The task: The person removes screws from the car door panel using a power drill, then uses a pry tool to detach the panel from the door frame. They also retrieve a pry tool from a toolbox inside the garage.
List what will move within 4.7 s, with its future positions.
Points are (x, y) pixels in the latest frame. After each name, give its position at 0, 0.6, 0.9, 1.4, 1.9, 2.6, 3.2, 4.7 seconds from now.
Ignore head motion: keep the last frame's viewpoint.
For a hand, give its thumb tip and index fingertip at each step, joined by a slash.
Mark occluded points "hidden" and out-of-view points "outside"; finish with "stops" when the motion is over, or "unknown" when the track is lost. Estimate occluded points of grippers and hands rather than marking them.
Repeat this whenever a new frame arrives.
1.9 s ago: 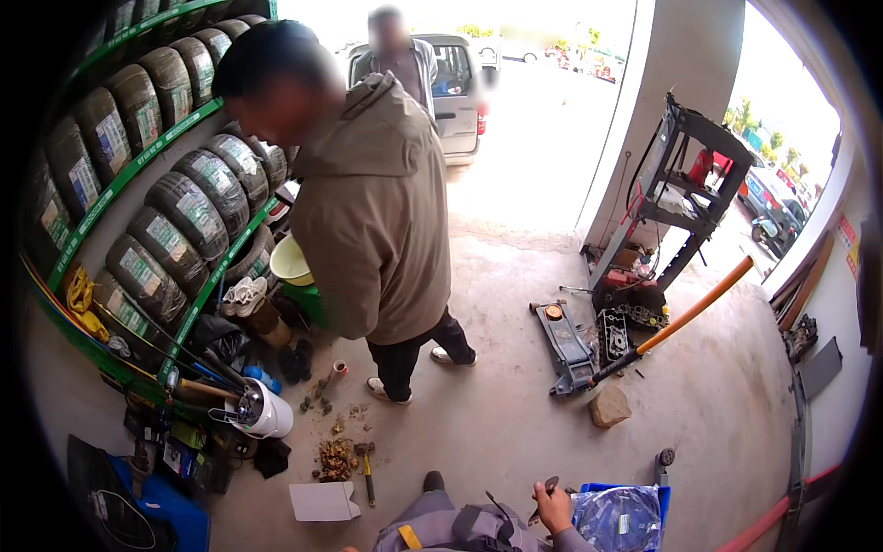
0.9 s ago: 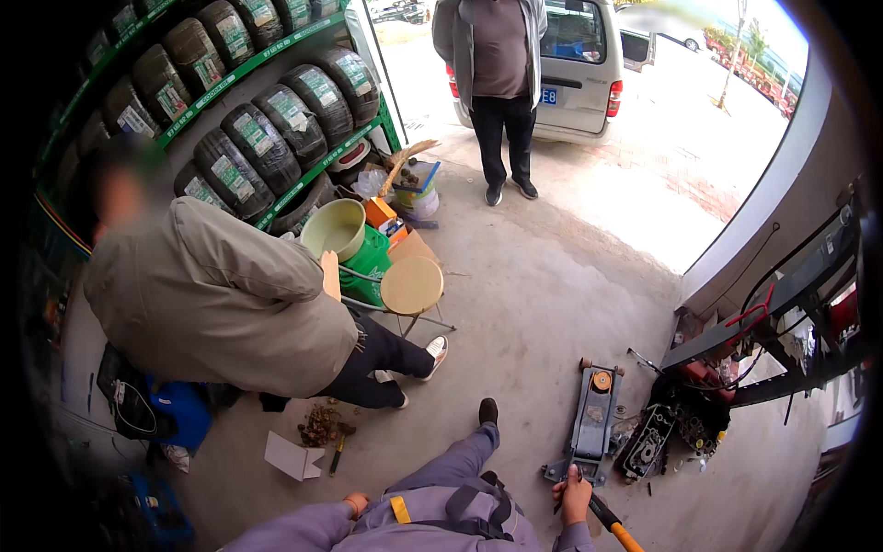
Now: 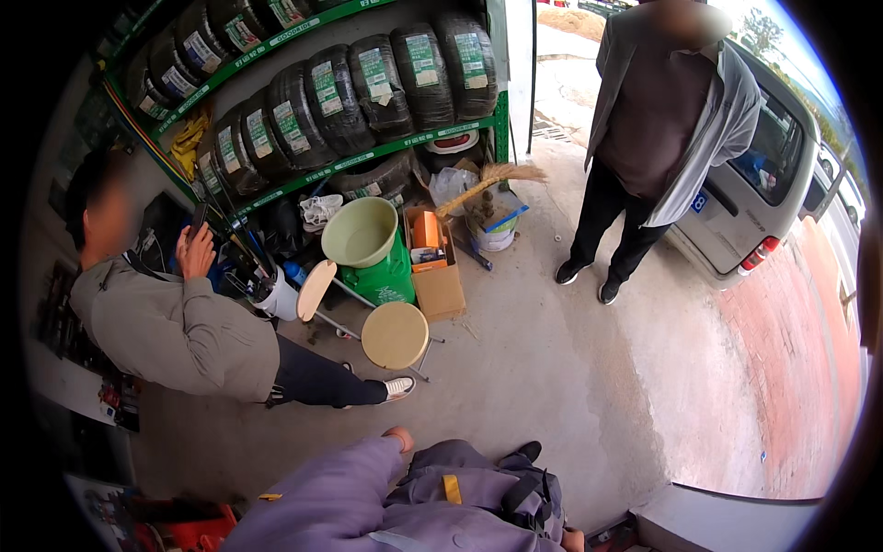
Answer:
black forked pry tool: hidden hidden hidden hidden hidden (750, 397) (814, 332) (826, 254)
left hand: (405, 442)/(401, 439) (475, 407)/(472, 409) (480, 280)/(466, 271) (419, 185)/(409, 190) (536, 457)/(530, 457) (659, 342)/(652, 342) (818, 318)/(815, 321) (824, 238)/(824, 239)
right hand: (551, 525)/(549, 526) (617, 441)/(615, 445) (627, 399)/(625, 405) (648, 351)/(645, 356) (680, 389)/(675, 391) (750, 398)/(745, 403) (813, 335)/(808, 339) (828, 257)/(826, 258)

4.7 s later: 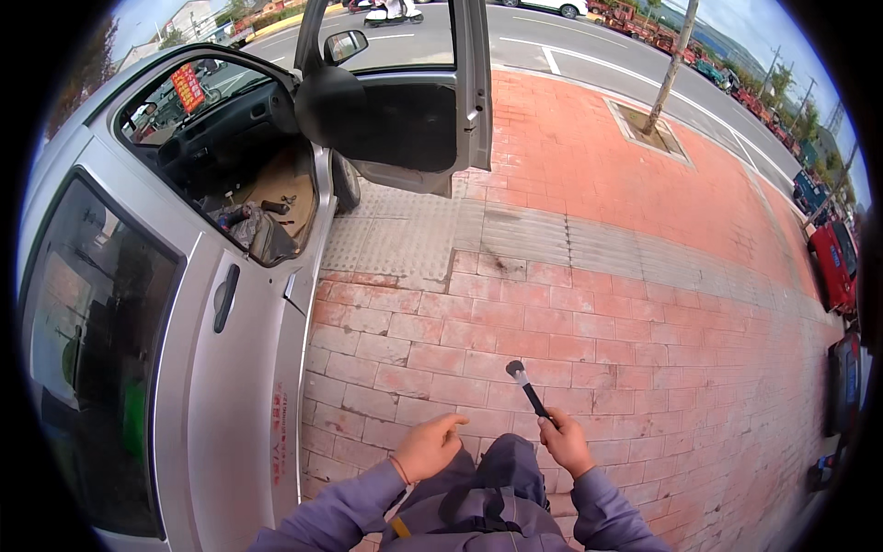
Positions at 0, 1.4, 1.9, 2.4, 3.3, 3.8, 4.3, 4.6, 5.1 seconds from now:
black forked pry tool: (534, 397) (449, 205) (444, 192) (447, 183) (441, 187) (423, 192) (411, 191) (422, 197) (458, 175)
black interior door trim panel: (386, 121) (414, 124) (405, 117) (410, 116) (405, 104) (388, 157) (378, 171) (386, 152) (402, 121)
left hand: (457, 436)/(465, 421) (423, 169)/(431, 173) (413, 169)/(415, 173) (417, 169)/(420, 171) (445, 162)/(449, 160) (441, 169)/(442, 162) stops
right hand: (542, 421)/(539, 417) (439, 208)/(441, 213) (443, 199)/(445, 204) (446, 187)/(449, 193) (441, 193)/(446, 200) (423, 199)/(428, 204) (412, 199)/(416, 202) (423, 203)/(427, 204) (460, 185)/(463, 180)

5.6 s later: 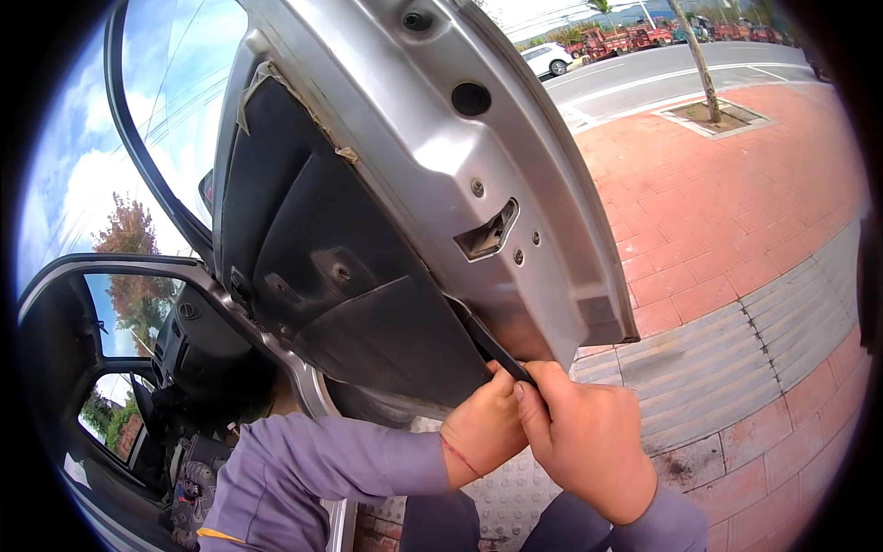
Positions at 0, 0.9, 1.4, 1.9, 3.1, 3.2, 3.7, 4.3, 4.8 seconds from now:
black forked pry tool: (498, 353) (554, 313) (556, 280) (649, 369) (436, 130) (451, 131) (442, 94) (650, 364) (515, 431)
black interior door trim panel: (338, 269) (363, 260) (383, 267) (374, 264) (346, 260) (336, 261) (337, 264) (325, 254) (306, 308)
left hand: (515, 400)/(510, 383) (552, 377)/(546, 366) (565, 380)/(564, 365) (566, 384)/(563, 371) (553, 361)/(544, 350) (530, 303)/(516, 292) (550, 299)/(541, 294) (525, 327)/(514, 326) (513, 367)/(469, 351)
right hand: (526, 388)/(531, 374) (564, 343)/(584, 343) (552, 259)/(606, 286) (659, 352)/(652, 393) (440, 156)/(481, 132) (460, 155)/(559, 173) (439, 112)/(549, 122) (643, 392)/(673, 423) (522, 448)/(542, 458)

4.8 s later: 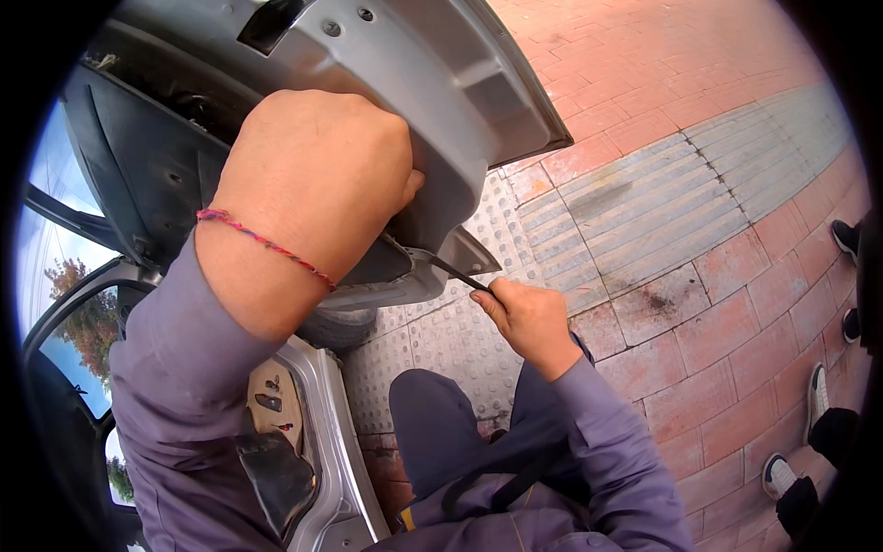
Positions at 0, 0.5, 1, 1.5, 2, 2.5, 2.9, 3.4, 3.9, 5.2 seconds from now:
black forked pry tool: (461, 277) (430, 310) (388, 307) (391, 296) (403, 307) (415, 317) (535, 256) (527, 165) (612, 139) (539, 253)
black interior door trim panel: (152, 186) (353, 240) (356, 261) (384, 208) (402, 194) (403, 179) (181, 141) (248, 168) (277, 177) (327, 181)
left hand: (410, 172)/(350, 170) (329, 162)/(284, 174) (313, 183)/(287, 163) (354, 149)/(333, 129) (363, 145)/(353, 122) (375, 149)/(372, 134) (410, 143)/(398, 142) (279, 266)/(246, 235) (291, 310)/(300, 302) (322, 313)/(325, 291)
right hand: (476, 296)/(502, 302) (456, 338)/(443, 310) (417, 329)/(402, 303) (425, 326)/(410, 300) (408, 300)/(400, 281) (441, 332)/(448, 332) (491, 288)/(485, 279) (513, 199)/(504, 233) (570, 169)/(577, 188) (555, 245)/(522, 271)

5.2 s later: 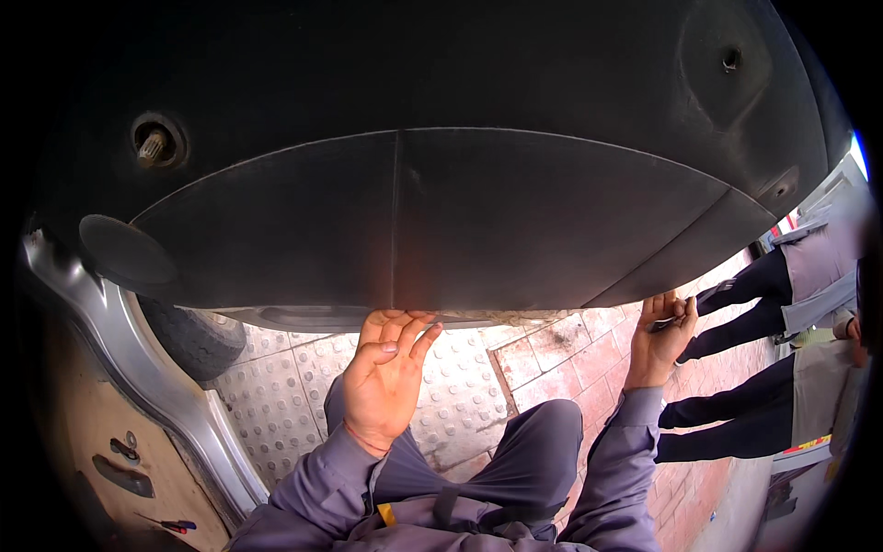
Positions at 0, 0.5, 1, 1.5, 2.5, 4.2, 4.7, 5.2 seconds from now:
black forked pry tool: (690, 306) (577, 315) (412, 320) (408, 315) (407, 308) (277, 305) (282, 301) (264, 311)
black interior door trim panel: (448, 138) (399, 180) (378, 176) (380, 162) (378, 158) (392, 95) (380, 97) (402, 77)
left hand: (393, 350)/(402, 311) (431, 342)/(419, 291) (453, 353)/(440, 290) (452, 340)/(444, 291) (474, 356)/(455, 299) (501, 358)/(489, 369) (509, 367)/(493, 381) (494, 339)/(478, 302)
right hand: (693, 303)/(675, 313) (475, 373)/(480, 374) (397, 337)/(399, 359) (397, 340)/(403, 362) (407, 338)/(424, 361) (284, 330)/(304, 344) (290, 327)/(306, 328) (272, 336)/(284, 341)

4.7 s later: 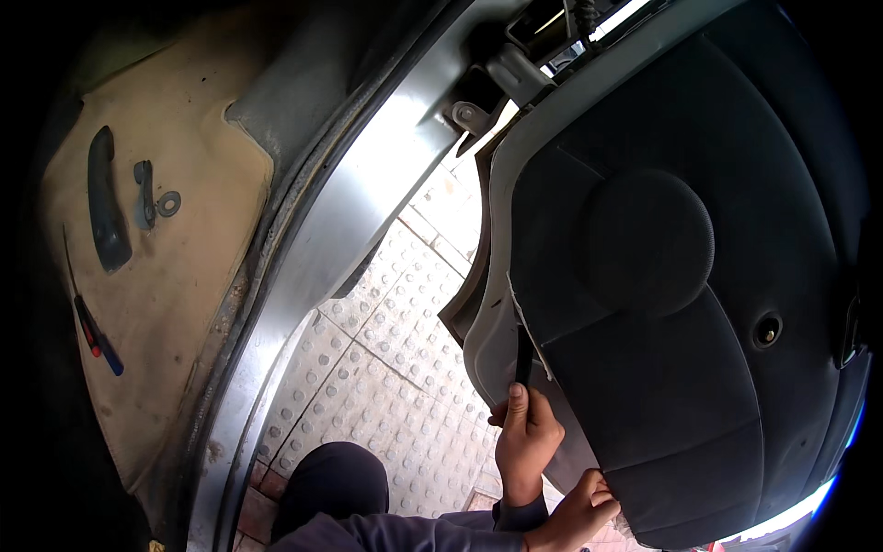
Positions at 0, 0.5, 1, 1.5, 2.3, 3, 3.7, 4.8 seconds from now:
black forked pry tool: (523, 362) (504, 351) (489, 368) (509, 382) (467, 341) (480, 425) (477, 476) (673, 543)
black interior door trim panel: (697, 338) (697, 330) (675, 322) (675, 327) (688, 331) (678, 325) (686, 351) (719, 364)
left hand: (614, 519)/(601, 522) (602, 499)/(611, 472) (495, 281)/(492, 271) (499, 279)/(492, 279) (502, 279)/(493, 280) (510, 289)/(510, 270) (512, 296)/(523, 264) (445, 316)/(451, 328)
right hand: (515, 386)/(509, 395) (493, 376)/(485, 385) (480, 390)/(478, 392) (518, 374)/(515, 388) (459, 352)/(450, 351) (470, 446)/(460, 444) (469, 493)/(458, 491) outside/(657, 546)

